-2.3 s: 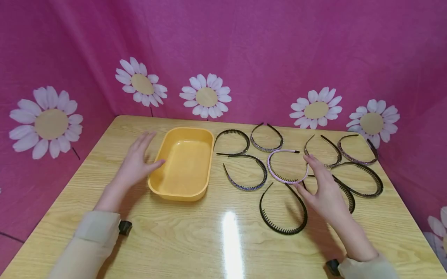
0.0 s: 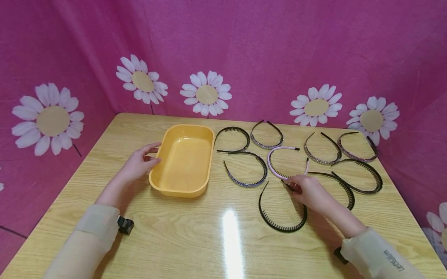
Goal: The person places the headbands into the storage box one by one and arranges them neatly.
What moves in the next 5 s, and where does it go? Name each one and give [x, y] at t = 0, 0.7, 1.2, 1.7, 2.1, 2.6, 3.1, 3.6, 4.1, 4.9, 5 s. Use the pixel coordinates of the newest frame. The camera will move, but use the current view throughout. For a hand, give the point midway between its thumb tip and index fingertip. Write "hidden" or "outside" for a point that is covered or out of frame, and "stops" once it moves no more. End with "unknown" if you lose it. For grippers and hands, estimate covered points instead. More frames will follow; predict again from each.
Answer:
black toothed headband: [283, 208] [280, 200] [269, 184] [249, 165] [232, 152] [211, 144] [203, 141] [196, 143] [195, 154] [193, 160] [193, 161]
right hand: [289, 185] [289, 176] [279, 160] [261, 142] [247, 132] [229, 125] [223, 126] [217, 133] [215, 140] [212, 143] [212, 144]

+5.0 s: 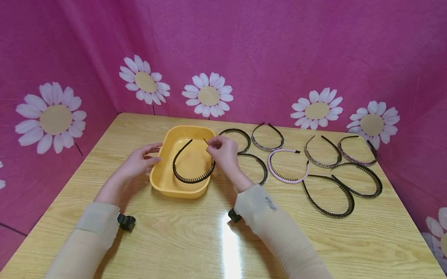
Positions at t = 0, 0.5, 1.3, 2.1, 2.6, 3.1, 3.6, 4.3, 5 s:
black toothed headband: [194, 162] [195, 164] [186, 165] [186, 169] stops
right hand: [213, 145] [213, 146] [204, 148] [202, 150] [203, 149] [215, 143] [234, 145] [257, 153] [251, 153]

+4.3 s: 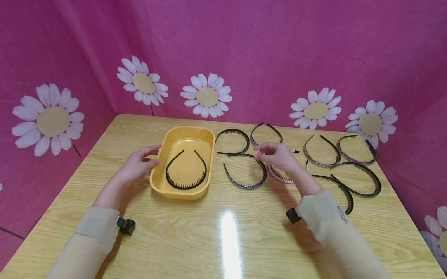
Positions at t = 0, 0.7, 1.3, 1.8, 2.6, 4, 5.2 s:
blue beaded headband: [246, 172] [246, 172] [245, 173] [246, 173] [241, 172] [243, 159] [224, 145]
right hand: [256, 153] [250, 153] [248, 156] [251, 155] [252, 156] [262, 151] [248, 141]

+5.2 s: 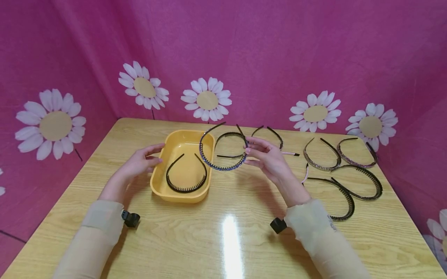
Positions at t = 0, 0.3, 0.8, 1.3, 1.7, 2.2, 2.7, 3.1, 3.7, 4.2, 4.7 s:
blue beaded headband: [223, 148] [212, 148] [197, 153] [190, 159] [187, 164] [187, 169] [186, 173] stops
right hand: [248, 144] [238, 143] [223, 148] [213, 152] [208, 156] [204, 160] [201, 162] [203, 167] [203, 169] stops

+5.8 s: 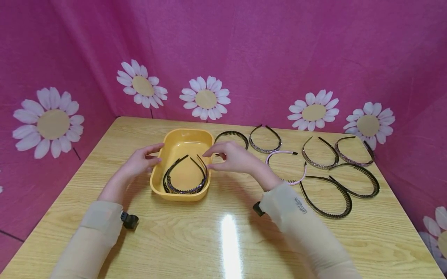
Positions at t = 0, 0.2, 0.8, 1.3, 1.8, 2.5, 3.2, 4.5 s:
light pink toothed headband: [286, 168] [286, 168] [286, 168] [286, 168] [286, 168] [286, 168] [286, 169] [282, 159]
right hand: [209, 161] [213, 160] [238, 161] [262, 164] [273, 167] [277, 172] [276, 176] [272, 173]

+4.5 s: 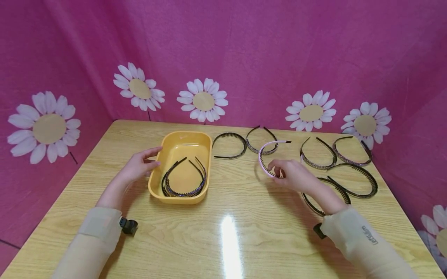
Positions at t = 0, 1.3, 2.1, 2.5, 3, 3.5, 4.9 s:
light pink toothed headband: [280, 160] [258, 139] [237, 128] [227, 124] [211, 127] [197, 138] [183, 172]
right hand: [271, 174] [255, 155] [240, 147] [232, 145] [221, 147] [209, 158] [192, 184]

